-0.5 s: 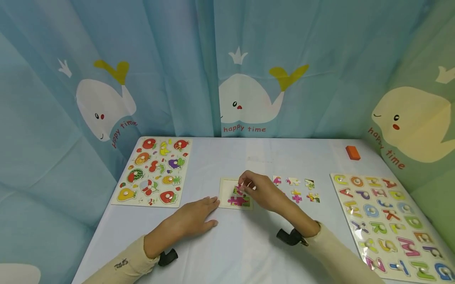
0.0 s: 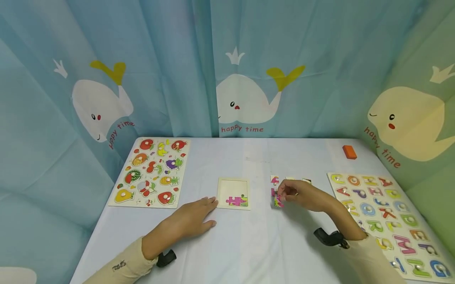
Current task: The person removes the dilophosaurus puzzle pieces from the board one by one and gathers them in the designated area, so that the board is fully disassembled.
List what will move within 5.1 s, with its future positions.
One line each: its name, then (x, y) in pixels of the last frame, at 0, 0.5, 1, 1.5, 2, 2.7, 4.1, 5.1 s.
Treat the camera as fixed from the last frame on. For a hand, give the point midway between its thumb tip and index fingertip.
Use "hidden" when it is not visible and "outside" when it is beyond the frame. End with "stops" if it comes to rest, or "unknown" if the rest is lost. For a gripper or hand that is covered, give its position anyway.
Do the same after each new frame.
pink jigsaw edge piece: (233, 201) (233, 201) (233, 201) (233, 201) (232, 200) (235, 200) (294, 208) (296, 209)
right hand: (290, 197) (286, 204) (283, 202) (250, 199) (246, 202) (247, 200) (306, 207) (258, 199)

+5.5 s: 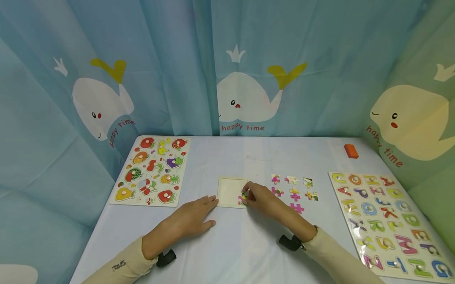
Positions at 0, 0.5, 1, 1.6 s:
green and pink jigsaw corner piece: (244, 200) (244, 197) (261, 188) (316, 207)
right hand: (252, 198) (252, 198) (272, 187) (328, 203)

